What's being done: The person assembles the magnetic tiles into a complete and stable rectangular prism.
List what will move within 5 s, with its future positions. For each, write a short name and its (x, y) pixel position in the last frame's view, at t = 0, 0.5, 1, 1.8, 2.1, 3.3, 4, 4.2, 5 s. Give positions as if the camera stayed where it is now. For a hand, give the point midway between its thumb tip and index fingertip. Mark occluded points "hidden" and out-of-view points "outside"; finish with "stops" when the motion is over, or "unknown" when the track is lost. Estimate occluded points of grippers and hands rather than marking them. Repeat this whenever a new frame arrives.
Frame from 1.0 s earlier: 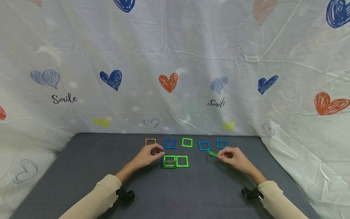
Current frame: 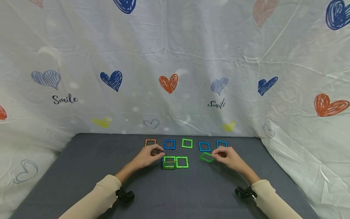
green square magnetic tile: (207, 158) (204, 157) (202, 157) (201, 160) (200, 161) (185, 165) (183, 165) stops
right hand: (212, 157) (209, 156) (206, 156) (204, 158) (203, 158) (189, 162) (187, 163) stops

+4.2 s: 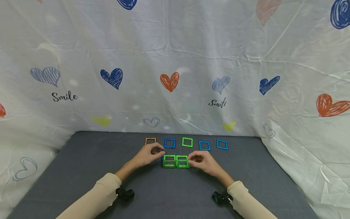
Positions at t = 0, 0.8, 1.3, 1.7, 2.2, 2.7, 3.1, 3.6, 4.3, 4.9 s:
green square magnetic tile: (183, 164) (182, 164) (183, 164) (183, 164) (183, 164) (182, 168) (179, 170) (168, 175) (166, 174) (165, 168)
partly built magnetic tile prism: (175, 161) (175, 161) (175, 161) (175, 161) (176, 161) (177, 163) (176, 164) (175, 168) stops
left hand: (163, 152) (163, 152) (159, 151) (151, 162) (158, 164) (161, 162) (162, 158) (166, 155) (162, 173) (162, 173)
right hand: (187, 162) (186, 162) (189, 163) (190, 159) (186, 159) (188, 165) (189, 171) (184, 182) (187, 161) (184, 161)

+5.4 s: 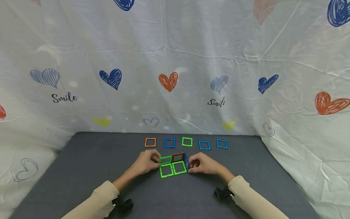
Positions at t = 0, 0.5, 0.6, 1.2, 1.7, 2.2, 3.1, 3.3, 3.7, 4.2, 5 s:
green square magnetic tile: (165, 160) (169, 157) (169, 157) (171, 155) stops
left hand: (160, 162) (162, 158) (163, 158) (165, 156) (164, 157) (158, 160) (157, 162) (157, 160) (153, 151) (149, 145) (148, 148)

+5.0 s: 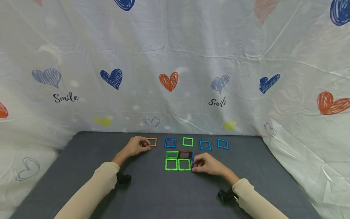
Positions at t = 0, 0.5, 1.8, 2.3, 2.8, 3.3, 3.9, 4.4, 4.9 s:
orange and blue square magnetic tile: (151, 142) (150, 143) (147, 144) (148, 148) (150, 153) (153, 161) (164, 166) (171, 168) (178, 169)
left hand: (149, 148) (148, 148) (144, 148) (144, 150) (145, 151) (149, 158) (161, 163) (167, 165) (175, 166)

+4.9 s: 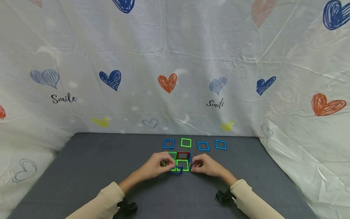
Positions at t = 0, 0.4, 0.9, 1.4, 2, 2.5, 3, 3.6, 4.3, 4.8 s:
orange and blue square magnetic tile: (176, 170) (182, 171) (184, 168) stops
left hand: (174, 167) (180, 167) (182, 167) (181, 168) (181, 168) (181, 167) (181, 167) (168, 166) (150, 162) (150, 155)

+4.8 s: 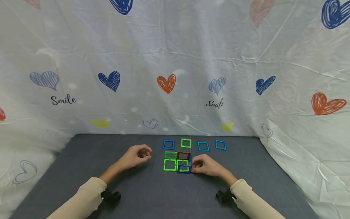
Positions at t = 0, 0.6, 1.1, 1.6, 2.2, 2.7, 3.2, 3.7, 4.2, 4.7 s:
blue square magnetic tile: (168, 144) (168, 144) (168, 144) (168, 143) (167, 144) (160, 142) (158, 141) (154, 142) (149, 143) (145, 146)
left hand: (150, 156) (158, 148) (166, 145) (166, 149) (163, 147) (157, 146) (154, 145) (150, 147) (145, 148) (140, 150)

